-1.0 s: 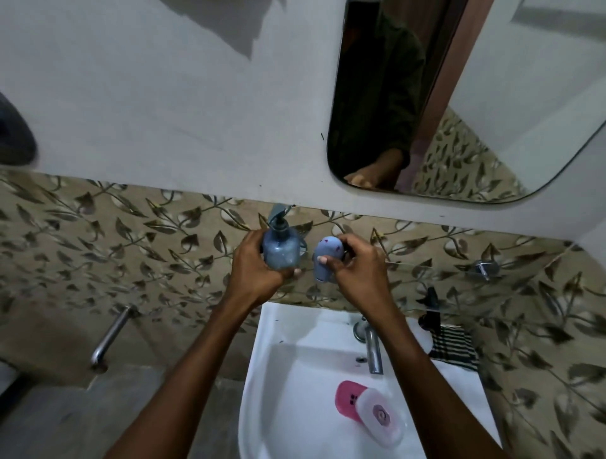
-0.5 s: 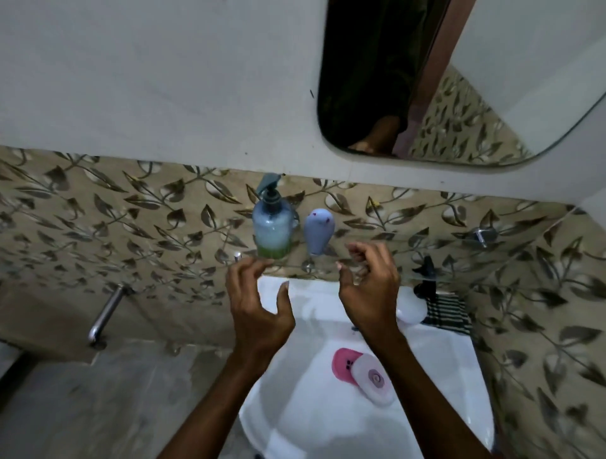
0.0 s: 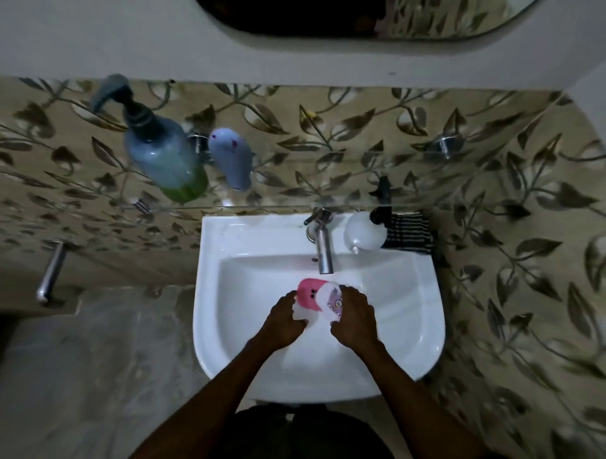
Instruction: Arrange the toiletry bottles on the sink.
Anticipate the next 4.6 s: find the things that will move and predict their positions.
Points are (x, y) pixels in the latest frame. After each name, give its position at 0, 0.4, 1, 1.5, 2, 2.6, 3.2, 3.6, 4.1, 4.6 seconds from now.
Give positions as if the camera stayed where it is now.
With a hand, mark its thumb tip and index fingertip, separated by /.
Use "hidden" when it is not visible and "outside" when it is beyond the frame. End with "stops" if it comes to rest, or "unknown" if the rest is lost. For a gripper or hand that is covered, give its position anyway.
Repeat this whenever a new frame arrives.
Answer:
pink soap box base: (311, 293) (308, 290) (304, 280) (330, 277) (332, 293) (295, 318) (272, 342) (262, 350) (309, 295) (319, 192)
white patterned soap box lid: (330, 300) (325, 298) (324, 299) (341, 291) (352, 296) (310, 315) (274, 342) (265, 345) (310, 282) (337, 169)
left hand: (308, 323)/(302, 296) (322, 312)/(311, 313) (305, 287)/(299, 296) (324, 275)/(320, 282) (323, 288)/(322, 284) (299, 304)/(304, 302) (272, 337)/(277, 319) (266, 317)/(272, 308) (297, 275)/(276, 257) (305, 206)/(285, 155)
right hand: (335, 325)/(342, 289) (330, 323)/(335, 283) (324, 322)/(325, 285) (333, 311)/(341, 286) (346, 315)/(356, 292) (310, 328)/(312, 308) (281, 350)/(288, 316) (265, 357)/(273, 306) (319, 303)/(347, 243) (337, 196)/(342, 145)

